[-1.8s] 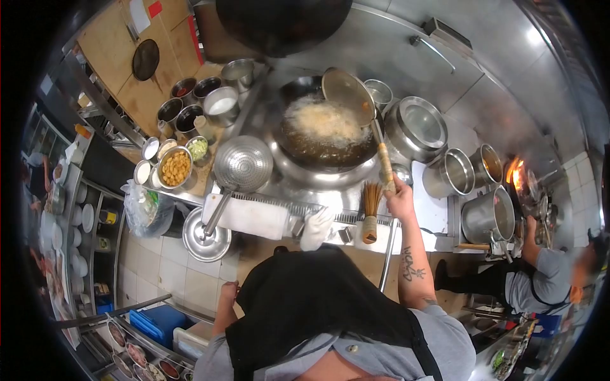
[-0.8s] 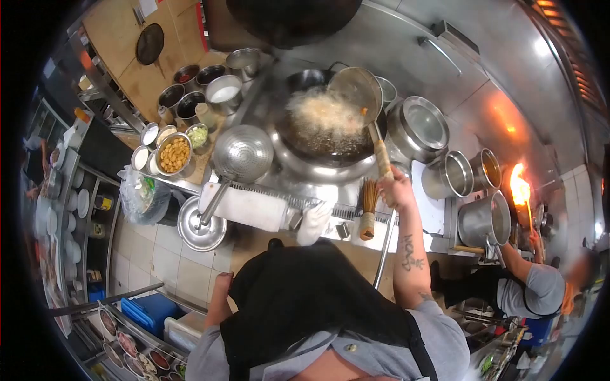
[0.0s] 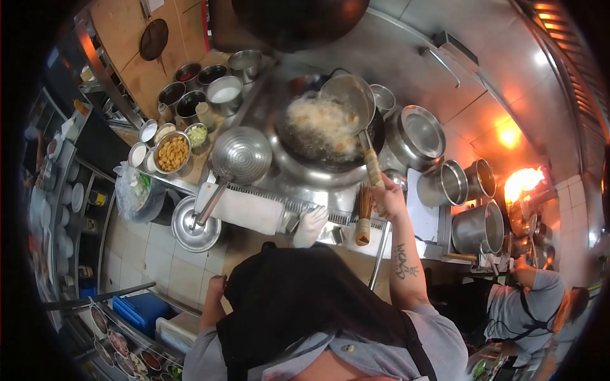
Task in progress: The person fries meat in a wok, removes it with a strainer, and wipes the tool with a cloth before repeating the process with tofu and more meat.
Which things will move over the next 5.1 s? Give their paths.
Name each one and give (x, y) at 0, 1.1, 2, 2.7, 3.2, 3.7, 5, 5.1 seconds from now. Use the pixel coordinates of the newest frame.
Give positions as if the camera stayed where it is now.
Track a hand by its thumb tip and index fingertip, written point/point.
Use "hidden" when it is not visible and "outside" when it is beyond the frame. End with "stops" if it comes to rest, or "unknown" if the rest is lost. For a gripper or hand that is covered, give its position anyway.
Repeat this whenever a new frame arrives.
mesh strainer with wooden handle: (348, 105) (352, 106) (347, 98) (327, 102) (337, 105) (341, 110) (312, 94) (313, 99)
metal tongs: hidden (413, 224) (411, 214) (407, 202) (360, 157) (358, 163) (402, 233) (401, 230)
fried meat pieces: (322, 120) (322, 120) (322, 120) (322, 120) (322, 120) (322, 120) (322, 120) (345, 133)
left hand: (226, 275)/(227, 278) (346, 194)/(353, 195) (326, 193)/(329, 185) (310, 202)/(310, 192) (310, 209)/(313, 202) (312, 208)/(314, 200) (298, 177)/(295, 172) (305, 178)/(302, 175)
right hand: (373, 189)/(377, 173) (347, 199)/(341, 194) (404, 239)/(409, 240) (405, 236)/(411, 233) (376, 196)/(380, 194) (377, 201)/(372, 206) (395, 260)/(400, 263) (392, 255)/(399, 257)

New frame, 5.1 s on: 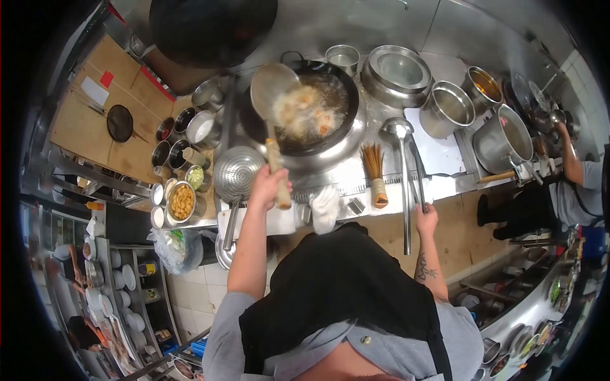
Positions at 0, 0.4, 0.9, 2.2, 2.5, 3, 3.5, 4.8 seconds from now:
mesh strainer with wooden handle: (274, 93) (281, 100) (271, 89) (302, 99) (302, 99) (302, 99) (302, 99) (334, 78)
thin white wiping rag: hidden hidden hidden hidden hidden (329, 245) (343, 236) hidden
left hand: (286, 171)/(284, 169) (281, 173)/(285, 172) (284, 177)/(280, 173) (312, 251)/(314, 245) (317, 229)/(315, 225) (318, 241)/(316, 240) (289, 246)/(296, 239) (271, 237)/(274, 231)
right hand: (419, 205)/(428, 203) (417, 192)/(426, 186) (345, 228)/(342, 214) (344, 257)/(349, 255) (354, 272)/(356, 280) (386, 345)/(391, 328) (395, 317)/(399, 310) (383, 146)/(382, 130)

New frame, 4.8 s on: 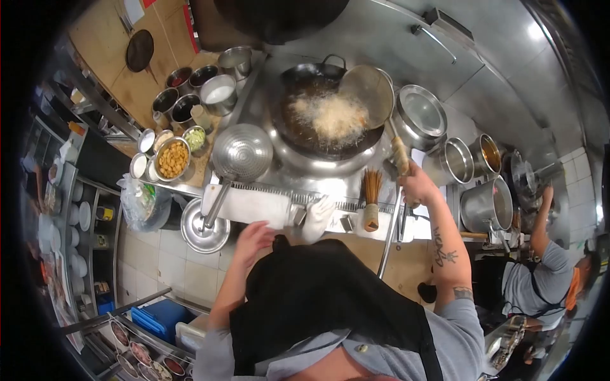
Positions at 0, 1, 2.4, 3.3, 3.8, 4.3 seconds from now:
mesh strainer with wooden handle: (367, 98) (323, 120) (347, 79) (281, 86) (246, 107) (406, 99)
perforated steel skimmer: (242, 153) (240, 141) (244, 158) stops
folded white cloth: (317, 219) (317, 219) (317, 219) (324, 205) (330, 219) (326, 225)
fried meat pieces: (334, 116) (310, 125) (246, 159) stops
left hand: (264, 228)/(267, 224) (236, 207)/(234, 205) (242, 211)/(231, 200) (316, 218)/(315, 207) (323, 221)/(322, 206) (318, 215)/(331, 217)
right hand: (401, 179)/(403, 165) (383, 182)/(373, 179) (361, 169)/(370, 150) (322, 203)/(320, 182) (307, 212)/(308, 184) (426, 215)/(423, 196)

